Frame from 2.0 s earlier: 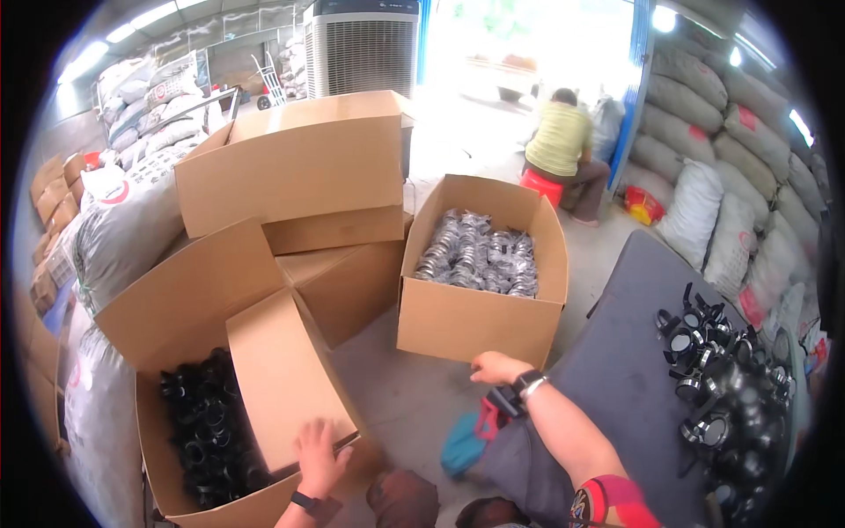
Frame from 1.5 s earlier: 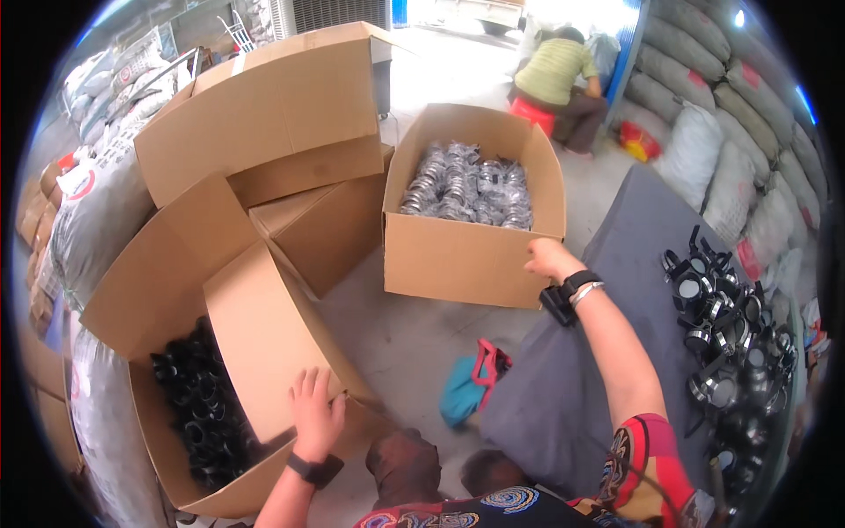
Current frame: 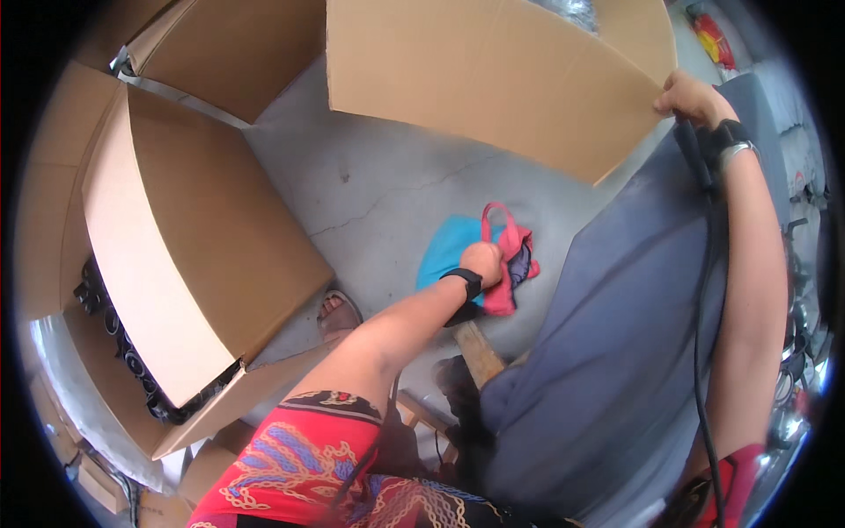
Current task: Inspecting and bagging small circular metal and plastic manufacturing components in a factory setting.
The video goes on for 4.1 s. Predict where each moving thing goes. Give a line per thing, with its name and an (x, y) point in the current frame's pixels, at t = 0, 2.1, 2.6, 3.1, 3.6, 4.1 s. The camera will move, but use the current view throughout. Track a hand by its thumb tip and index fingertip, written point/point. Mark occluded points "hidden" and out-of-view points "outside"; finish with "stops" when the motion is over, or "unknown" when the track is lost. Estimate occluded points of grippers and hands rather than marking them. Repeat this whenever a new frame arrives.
open cardboard box of bagged metal parts: (508, 59) outside (494, 18) outside stops
teal bag with pink handles: (475, 264) (518, 315) stops
left hand: (494, 268)/(497, 261) (501, 251)/(505, 231) (465, 250)/(467, 235) (612, 410)/(655, 361) (603, 374)/(651, 339) (616, 363)/(652, 320)
right hand: (655, 106)/(663, 102) (646, 94)/(645, 85) (601, 62)/(601, 56) (647, 38)/(642, 29) (666, 452)/(680, 436) (650, 493)/(658, 484)

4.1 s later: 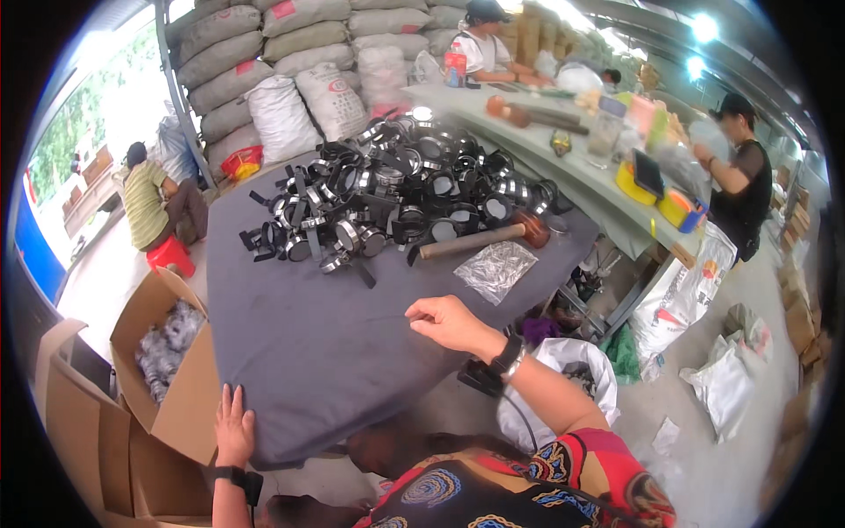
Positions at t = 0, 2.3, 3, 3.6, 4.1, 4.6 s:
open cardboard box of bagged metal parts: (169, 363) (169, 363) (169, 363) (172, 381) (167, 378) (168, 386)
left hand: (249, 413)/(238, 390) (249, 426)/(232, 403) (243, 434)/(222, 408) (162, 445)/(159, 434) (163, 446)/(165, 444) (170, 462)/(169, 459)
right hand: (415, 325)/(409, 316) (529, 168)/(525, 165) (198, 342)/(190, 333) (223, 337)/(218, 325) (215, 336)/(213, 326) (225, 348)/(224, 337)

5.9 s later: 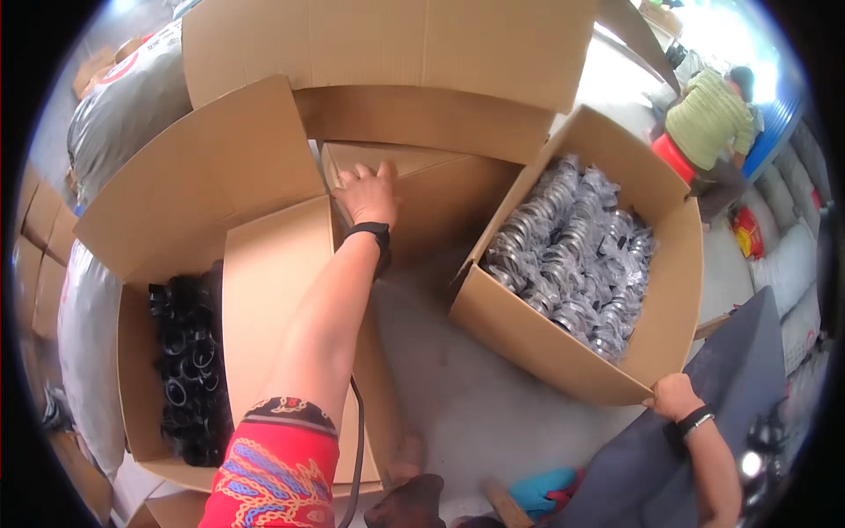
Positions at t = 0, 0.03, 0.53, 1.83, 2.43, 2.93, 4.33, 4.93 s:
open cardboard box of bagged metal parts: (578, 261) (578, 262) (574, 263) (516, 329) (509, 342) (529, 350) (510, 351) (510, 351)
closed cardboard box: (422, 201) (422, 201) (405, 194) (343, 221) stops
left hand: (397, 201)/(385, 166) (396, 200)/(384, 168) (363, 188)/(353, 158) (454, 428)/(453, 427) (380, 384)/(377, 381) (372, 383)/(379, 384) (417, 378)/(423, 373) (411, 392)/(424, 384)
right hand: (647, 405)/(659, 396) (646, 405)/(658, 396) (647, 403)/(660, 395) (556, 499)/(571, 496) (469, 488)/(470, 481) (449, 496)/(444, 489) (497, 378)/(499, 364) (536, 361)/(528, 357)

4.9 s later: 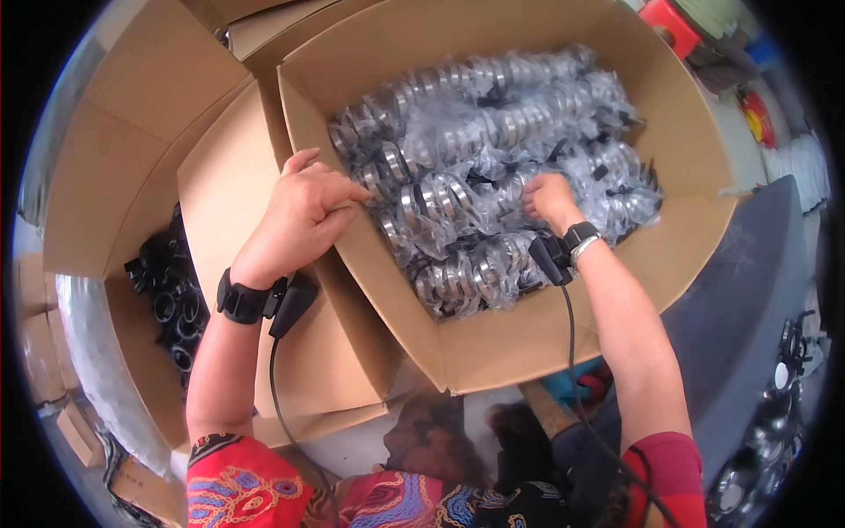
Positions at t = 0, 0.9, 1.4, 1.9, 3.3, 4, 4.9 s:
bagged round metal part: hidden hidden hidden hidden (412, 176) (437, 194) (421, 200)
left hand: (344, 212)/(362, 199) (334, 212)/(359, 201) (341, 206)/(367, 195) (345, 204)/(366, 191) (378, 183)/(374, 180) (417, 200)/(403, 201) (404, 233)/(390, 213)
right hand: (531, 197)/(522, 191) (414, 268)/(407, 261) (406, 243)/(401, 238) (393, 244)/(401, 238) (441, 161)/(441, 153) (446, 218)/(452, 202) (424, 219)/(429, 203)

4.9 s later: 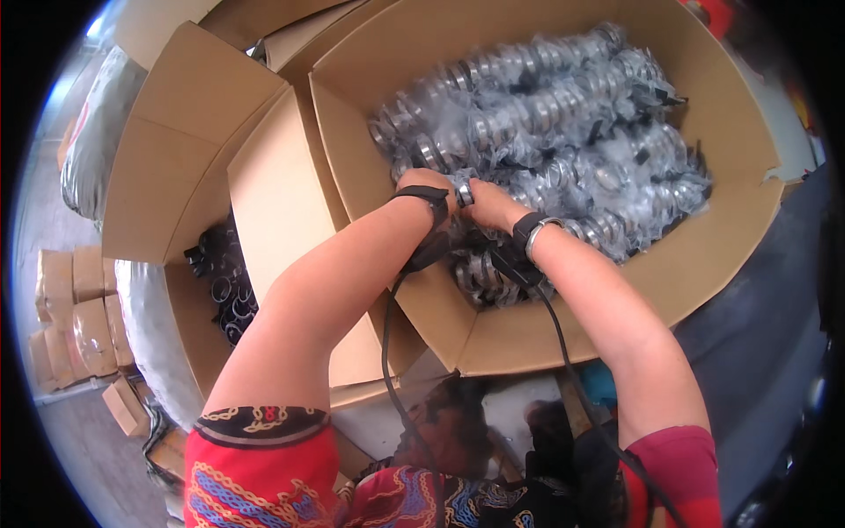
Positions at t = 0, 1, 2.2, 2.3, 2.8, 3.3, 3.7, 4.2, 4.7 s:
bundle of small plastic bags: hidden hidden hidden hidden hidden (569, 515) (579, 512) (569, 515) outside
left hand: (444, 222)/(431, 203) (420, 134)/(412, 116) outside outside outside outside stops
right hand: (464, 209)/(470, 193) (455, 143)/(460, 136) outside outside (589, 440)/(590, 443) (562, 495)/(563, 488) (586, 500)/(583, 499) (575, 519)/(573, 520) outside

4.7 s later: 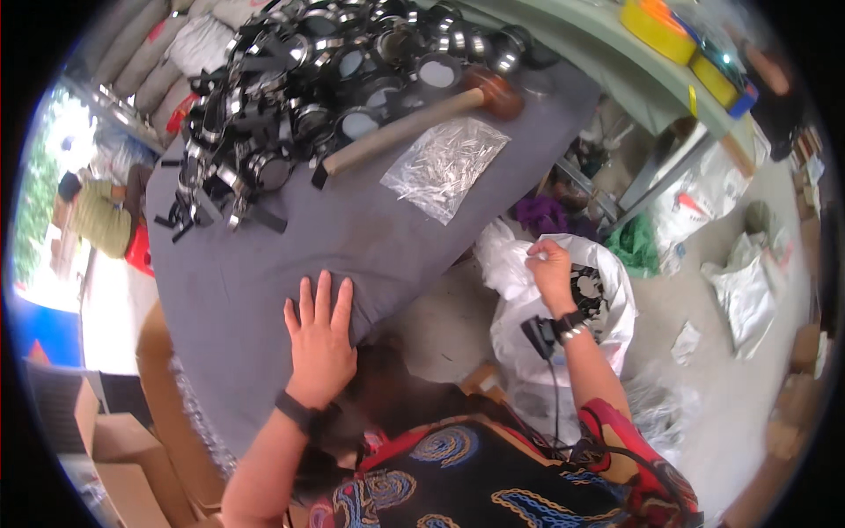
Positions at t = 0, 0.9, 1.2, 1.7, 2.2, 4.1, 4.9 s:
bundle of small plastic bags: (506, 260) (353, 336) (295, 372) (262, 365) (264, 365) (227, 337) (249, 316)
yellow rubber band: hidden hidden (314, 401) (252, 366) (257, 368) (318, 326) hidden
left hand: (342, 338)/(345, 282) (325, 395)/(308, 327) (272, 390)/(270, 377) (260, 384)/(256, 376) (261, 383)/(257, 375) (223, 349)/(224, 335) (235, 329)/(236, 318)
right hand: (531, 262)/(530, 254) (347, 303)/(333, 300) (287, 340)/(276, 338) (255, 375)/(256, 367) (258, 378)/(262, 373) (331, 311)/(330, 316) outside/(406, 4)

